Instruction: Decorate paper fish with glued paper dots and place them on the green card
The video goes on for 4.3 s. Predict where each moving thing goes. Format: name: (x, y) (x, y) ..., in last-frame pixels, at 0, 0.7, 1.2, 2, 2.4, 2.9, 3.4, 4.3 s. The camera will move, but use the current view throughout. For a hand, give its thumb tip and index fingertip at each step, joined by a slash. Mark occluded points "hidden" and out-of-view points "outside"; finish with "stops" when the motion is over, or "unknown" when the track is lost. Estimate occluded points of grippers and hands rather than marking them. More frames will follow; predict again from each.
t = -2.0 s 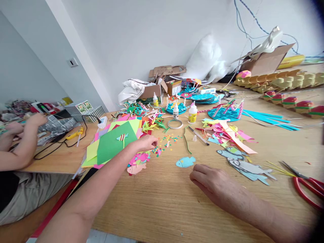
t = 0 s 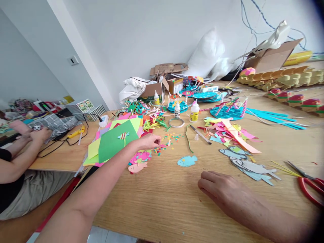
left hand: (157, 146)/(158, 147) (156, 152)/(159, 150) (158, 151)/(160, 153) (181, 155)/(178, 153) (177, 157)/(176, 153) (166, 160)/(168, 160) (178, 159)/(179, 160) (180, 159)/(179, 161)
right hand: (209, 187)/(207, 196) (211, 191)/(207, 202) (212, 190)/(206, 202) (183, 157)/(181, 158) (178, 156)/(177, 159) (180, 156)/(180, 158) (179, 156)/(181, 160) (180, 158)/(181, 160)

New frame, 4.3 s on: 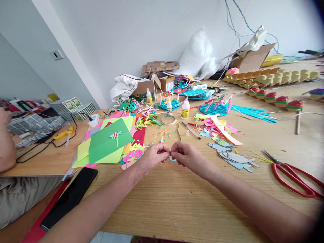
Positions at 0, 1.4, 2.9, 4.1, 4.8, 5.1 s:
red paper dot: (171, 154) (177, 158) stops
left hand: (172, 154)/(171, 157) (164, 159)/(165, 162) (168, 167)/(171, 170) stops
right hand: (172, 154)/(173, 156) (180, 158)/(179, 160) (181, 156)/(179, 157) (183, 155)/(180, 156) (180, 156)/(178, 157) (181, 157)/(178, 159)

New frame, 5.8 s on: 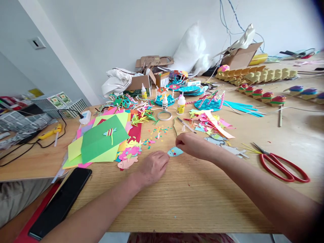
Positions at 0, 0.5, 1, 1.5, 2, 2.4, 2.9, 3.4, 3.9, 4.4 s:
teal paper dot: hidden (166, 158) (167, 158) (169, 153) (178, 151) (178, 151) hidden hidden hidden hidden
left hand: (166, 162)/(170, 164) (168, 158)/(166, 159) (167, 158)/(167, 161) (165, 157)/(166, 159) (165, 159)/(169, 162) (165, 159)/(169, 162) (165, 158)/(169, 162) (171, 157)/(174, 161) (172, 158)/(175, 161) (165, 158)/(170, 158)
right hand: (180, 147)/(178, 150) (170, 158)/(168, 159) (171, 158)/(170, 160) (174, 155)/(172, 157) (183, 150)/(180, 153) (183, 151)/(180, 154) (191, 158)/(188, 161) (184, 157)/(182, 160) (179, 157)/(178, 161) (182, 151)/(180, 153)

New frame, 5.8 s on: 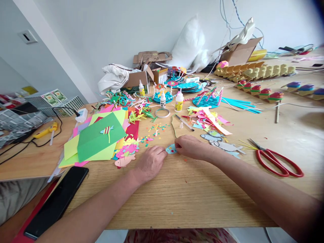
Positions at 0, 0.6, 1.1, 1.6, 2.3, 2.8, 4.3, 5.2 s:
left hand: (164, 156)/(168, 156) (163, 156)/(168, 156) (163, 156)/(168, 156) (163, 157)/(168, 156) (163, 157)/(168, 156) (162, 157)/(168, 155) (163, 154)/(169, 154) (179, 154)/(181, 155)
right hand: (180, 148)/(178, 150) (180, 146)/(179, 149) (178, 149)/(176, 151) (179, 146)/(176, 149) (178, 148)/(176, 151) (190, 157)/(186, 160) (191, 158)/(188, 160) (180, 153)/(181, 155)

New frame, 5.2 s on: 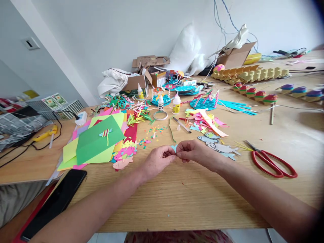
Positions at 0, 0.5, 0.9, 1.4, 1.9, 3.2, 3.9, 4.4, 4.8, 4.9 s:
orange paper dot: (176, 154) (175, 153) (173, 154) (172, 145) (169, 147) stops
left hand: (176, 156)/(177, 157) (174, 154)/(174, 156) (172, 154)/(172, 156) (162, 159)/(167, 158) (162, 161)/(166, 158) (162, 161)/(167, 158) (161, 160)/(167, 158) (161, 158)/(166, 156) (137, 139)/(140, 138) (137, 139)/(140, 138)
right hand: (176, 155)/(178, 157) (178, 152)/(177, 153) (177, 153)/(176, 156) (175, 146)/(174, 148) (172, 147)/(172, 149) (174, 144)/(172, 146) (172, 146)/(171, 149) (173, 138)/(172, 142) (170, 154)/(175, 158) (170, 159)/(176, 163)

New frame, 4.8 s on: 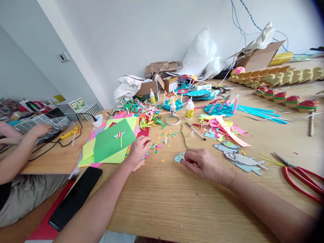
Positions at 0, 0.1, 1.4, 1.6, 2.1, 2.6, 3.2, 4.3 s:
yellow paper dot: hidden hidden (165, 139) (175, 144) (183, 149) (190, 147) (185, 152) (185, 153)
left hand: (149, 143)/(152, 142) (149, 143)/(152, 142) (162, 140)/(164, 140) (173, 145)/(174, 144) (180, 150)/(184, 147) (177, 154)/(180, 154) (173, 165)/(179, 165) (173, 164)/(179, 164)
right hand: (183, 161)/(189, 166) (183, 166)/(189, 171) (180, 174)/(185, 179) (185, 150)/(186, 153) (187, 151)/(185, 154) (192, 148)/(191, 151) (189, 152)/(187, 154) (189, 152)/(187, 154)

